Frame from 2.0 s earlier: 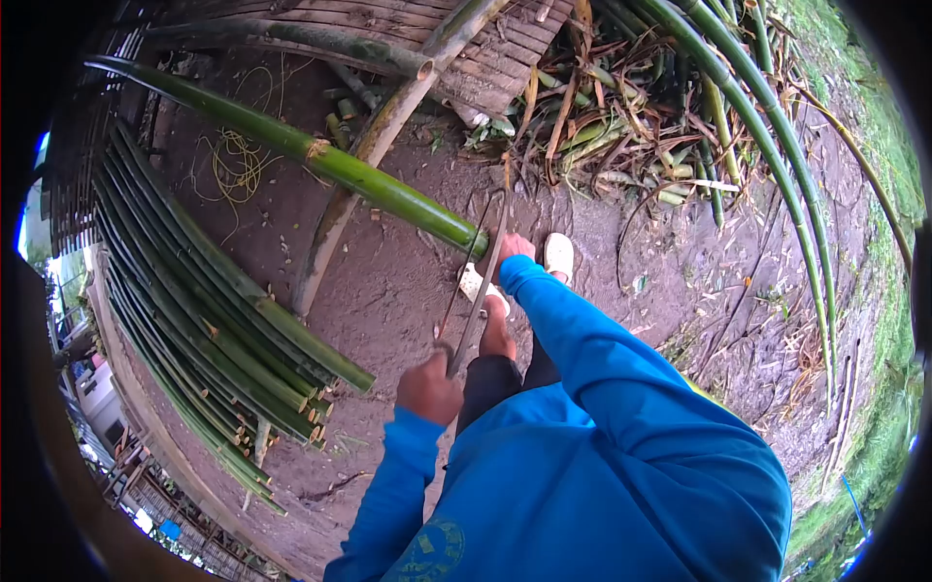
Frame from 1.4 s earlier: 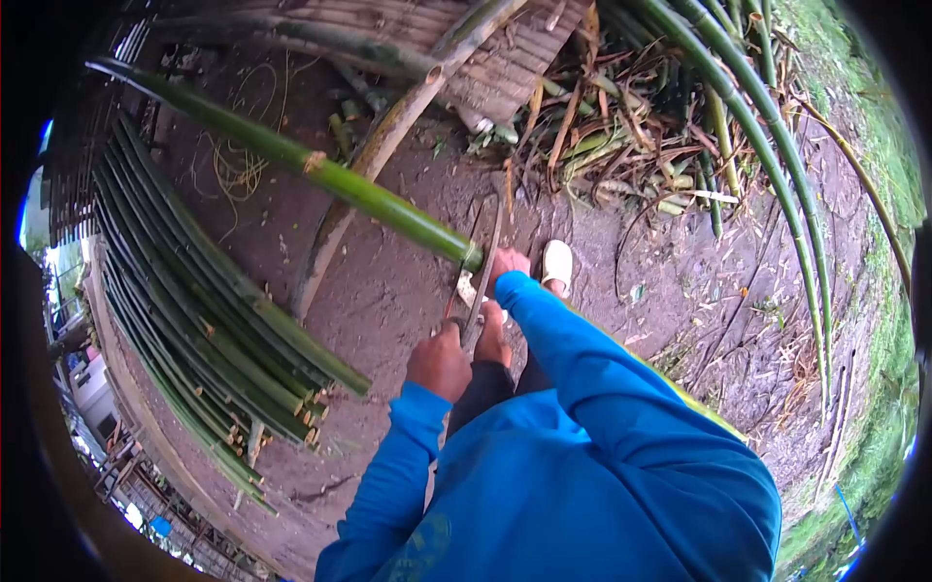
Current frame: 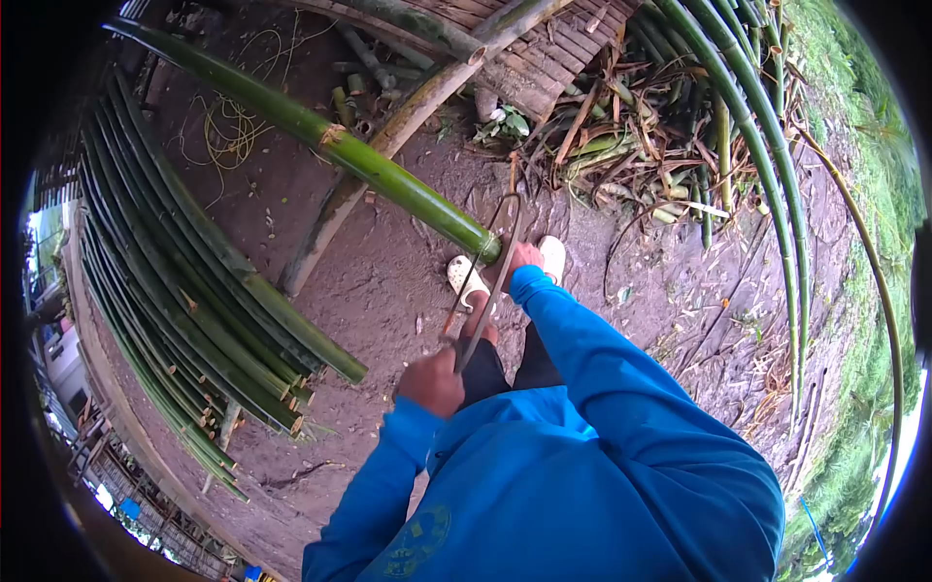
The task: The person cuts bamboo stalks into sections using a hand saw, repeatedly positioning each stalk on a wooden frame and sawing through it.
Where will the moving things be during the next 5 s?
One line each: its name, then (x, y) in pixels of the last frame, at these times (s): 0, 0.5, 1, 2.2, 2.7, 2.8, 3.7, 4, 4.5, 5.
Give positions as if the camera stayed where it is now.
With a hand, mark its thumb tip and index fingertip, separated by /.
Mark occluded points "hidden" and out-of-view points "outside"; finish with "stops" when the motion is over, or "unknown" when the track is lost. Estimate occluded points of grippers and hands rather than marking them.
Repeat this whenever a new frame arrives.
metal bow saw: (489, 288) (488, 266) (482, 275) (507, 236) (525, 243) (510, 287) (461, 346) (424, 387) (410, 367) (414, 386)
thick green bamboo pole: (329, 138) (314, 154) (309, 156) (318, 164) (331, 170) (336, 160) (298, 158) (298, 158) (239, 107) (209, 125)
slender yellow-green bamboo pole: hidden hidden hidden hidden hidden hidden (577, 198) (386, 101) (411, 157) (411, 157)
left hand: (453, 374)/(447, 366) (461, 335)/(454, 335) (447, 348)/(444, 338) (469, 312)/(467, 300) (492, 313)/(488, 305) (475, 368)/(475, 357) (441, 411)/(437, 389) (418, 443)/(414, 439) (404, 424)/(403, 414) (423, 435)/(416, 425)
right hand: (494, 270)/(503, 257) (490, 272)/(497, 258) (484, 270)/(501, 253) (499, 281)/(509, 258) (517, 280)/(529, 256) (520, 278)/(531, 255) (570, 216)/(582, 192) (408, 131)/(431, 77) (463, 215)/(474, 182) (474, 195)/(473, 163)

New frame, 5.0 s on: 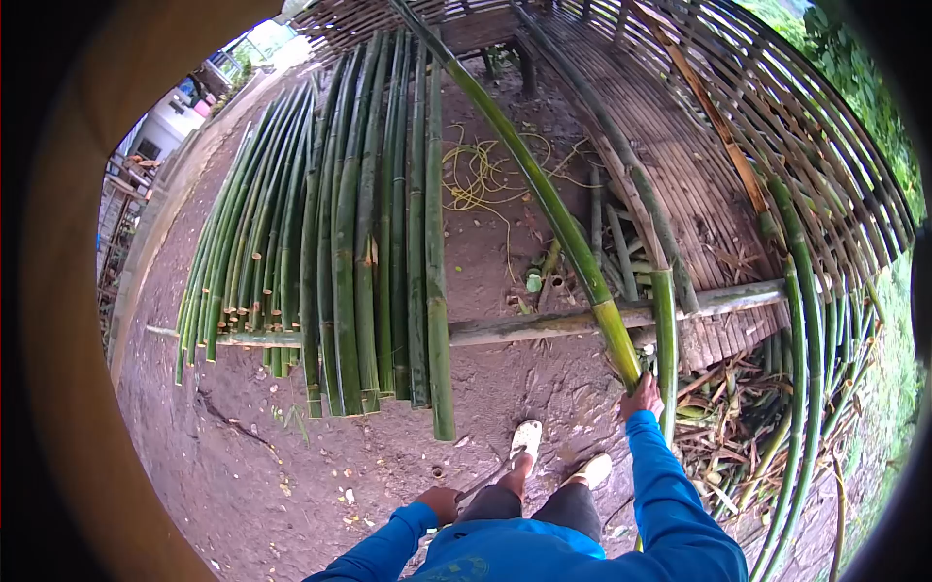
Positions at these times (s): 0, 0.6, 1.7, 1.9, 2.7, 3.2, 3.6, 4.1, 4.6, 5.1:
metal bow saw: (488, 476) (482, 498) (535, 493) (549, 468) (555, 335) (549, 233) (578, 223) (594, 216) (611, 216) (589, 243)
thick green bamboo pole: (550, 204) (394, 239) hidden hidden hidden hidden hidden hidden hidden hidden
slender yellow-green bamboo pole: (666, 342) (666, 342) (682, 397) (686, 390) (655, 223) (611, 130) (601, 123) (614, 124) (625, 135) (662, 192)
left hand: (462, 511)/(457, 501) (453, 526)/(454, 519) (481, 551)/(464, 550) (498, 542)/(479, 546) (512, 403)/(495, 403) (507, 281)/(492, 279) (550, 252)/(545, 249) (571, 253)/(562, 252) (586, 247)/(579, 245) (529, 272)/(521, 271)
right hand: (631, 393)/(646, 374) (473, 404)/(485, 368) (642, 518)/(668, 495) (647, 508)/(660, 496) (646, 451)/(660, 441) (654, 295)/(687, 266) (651, 343)/(670, 342) (661, 381)/(674, 378) (682, 392)/(691, 388) (681, 372)/(685, 370)

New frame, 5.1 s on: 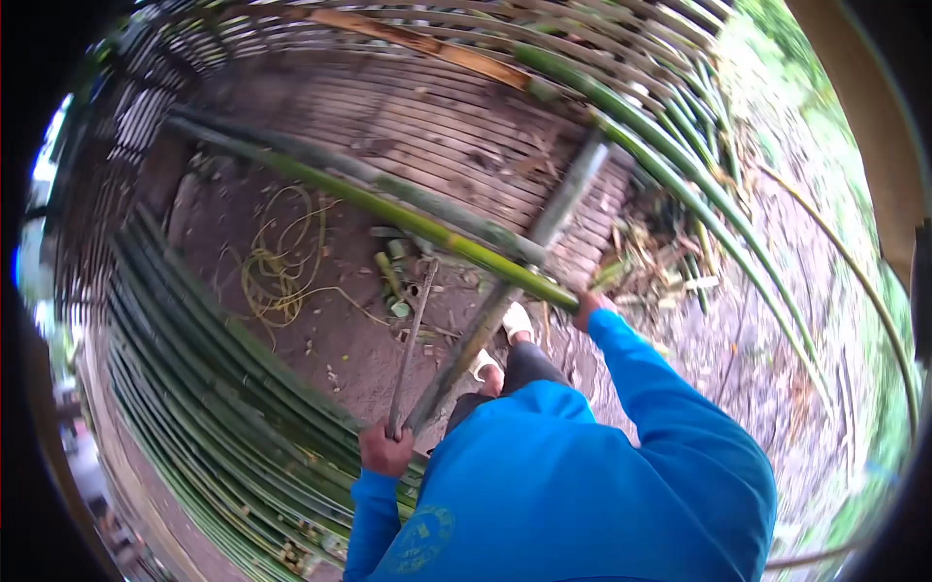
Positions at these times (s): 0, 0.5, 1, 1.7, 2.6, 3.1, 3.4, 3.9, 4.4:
metal bow saw: (412, 342) (524, 302) (539, 275) (587, 292) (592, 299) (582, 327) (577, 369) (572, 372) (590, 367)
slender yellow-green bamboo pole: (422, 227) (478, 251) (512, 249) (558, 285) (572, 283) (542, 293) (548, 314) (556, 332) (533, 349)
left hand: (405, 426)/(399, 430) (491, 376)/(481, 381) (506, 349)/(498, 355) (562, 361)/(559, 367) (566, 363)/(565, 363) (557, 390)/(551, 393) (547, 444)/(541, 449) (551, 429)/(546, 430) (580, 424)/(566, 418)
right hand: (578, 315)/(580, 304) (580, 312)/(582, 305) (583, 310)/(584, 308) (592, 334)/(594, 324) (601, 326)/(600, 321) (586, 343)/(585, 334) (591, 362)/(588, 354) (576, 383)/(581, 376) (577, 381)/(576, 374)

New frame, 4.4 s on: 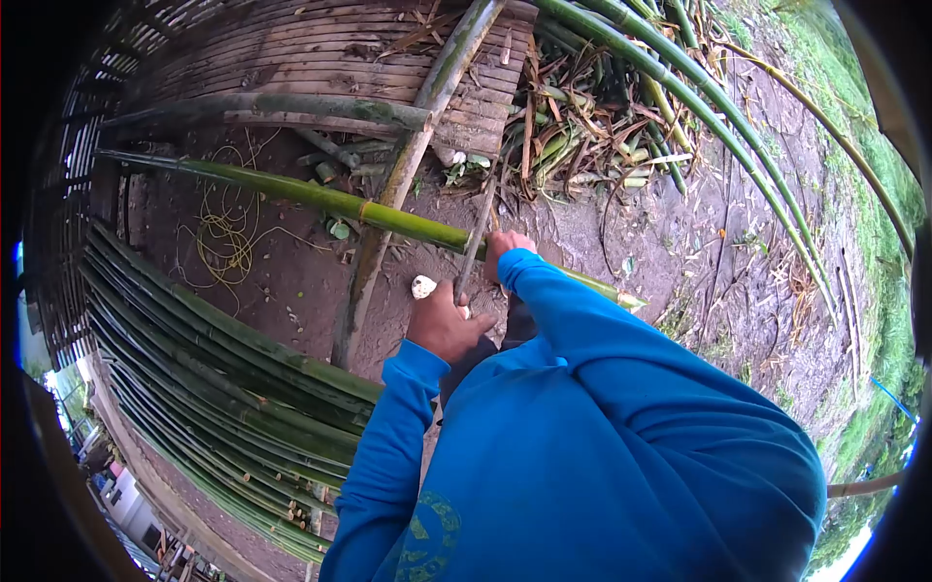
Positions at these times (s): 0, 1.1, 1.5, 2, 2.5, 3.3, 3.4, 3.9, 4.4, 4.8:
metal bow saw: (478, 230) (459, 269) (464, 226) (442, 321) (448, 312) (463, 261) (461, 289) (434, 347) (369, 399) (331, 402)
slender yellow-green bamboo pole: (335, 202) (308, 235) (320, 222) (299, 226) (303, 218) (303, 180) (303, 180) (303, 180) (206, 212) (179, 219)
short pointed bamboo offcut: hidden hidden hidden hidden hidden (523, 240) (591, 239) outside hidden hidden
left hand: (476, 310)/(456, 303) (449, 345)/(441, 345) (456, 290)/(452, 290) (428, 400)/(424, 378) (437, 386)/(433, 370) (454, 314)/(449, 306) (443, 351)/(439, 347) (432, 406)/(422, 402) (424, 474)/(419, 483) (389, 473)/(385, 484)
right hand: (496, 260)/(497, 253) (490, 265)/(491, 258) (487, 269)/(488, 262) (486, 262)/(486, 255) (486, 263)/(485, 252) (525, 261)/(529, 245) (587, 259)/(595, 243) (675, 1)/outside (440, 241)/(440, 206) (464, 207)/(461, 186)

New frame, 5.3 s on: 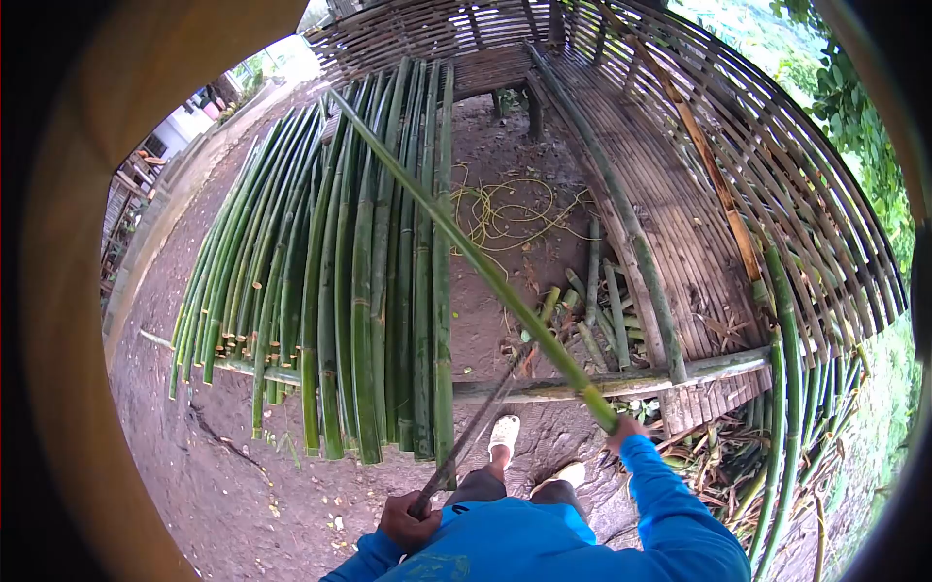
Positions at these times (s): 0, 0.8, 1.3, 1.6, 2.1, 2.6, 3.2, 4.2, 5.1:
metal bow saw: (473, 425) (531, 428) (545, 405) (522, 402) (558, 401) (528, 389) (588, 395) (608, 367) (622, 355)
long green bamboo stalk: (776, 429) (776, 429) (798, 464) (786, 465) (698, 518) (650, 362) (651, 393) (619, 386) (651, 367)
left hand: (439, 514)/(420, 520) (479, 493)/(471, 488) (504, 468)/(495, 461) (479, 461)/(469, 454) (512, 458)/(503, 459) (491, 451)/(481, 450) (549, 452)/(538, 447) (586, 414)/(575, 407) (600, 388)/(594, 381)
right hand: (613, 438)/(619, 426) (691, 500)/(698, 501) (764, 458)/(791, 442) (766, 455)/(767, 452) (653, 534)/(662, 528) (614, 301)/(638, 275) (645, 558)/(675, 539) (634, 561)/(645, 555) (640, 543)/(649, 535)

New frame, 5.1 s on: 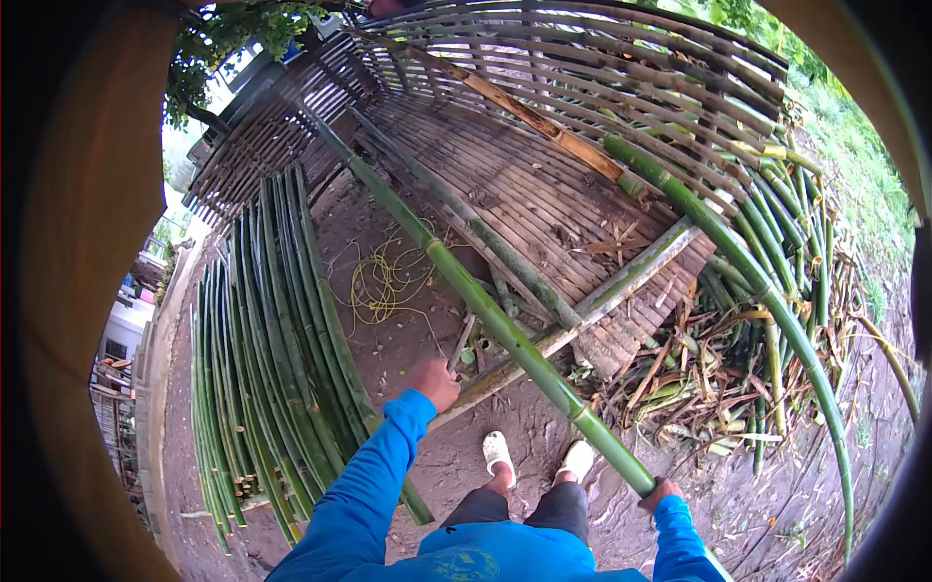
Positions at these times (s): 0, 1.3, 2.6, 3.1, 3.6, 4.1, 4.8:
metal bow saw: (462, 343) (534, 360) (556, 399) (557, 424) (551, 435) (534, 451) (546, 439)
long green bamboo stalk: (510, 338) (558, 345) (526, 375) (507, 381) (505, 383) (498, 374) (497, 380)
left hand: (454, 384)/(446, 380) (482, 406)/(470, 410) (502, 444)/(498, 443) (510, 461)/(512, 456) (506, 468)/(503, 468) (482, 488)/(484, 481) (497, 477)/(499, 472)
right hand: (642, 501)/(652, 488) (611, 421)/(620, 414) (553, 430)/(568, 416) (543, 456)/(554, 446) stops

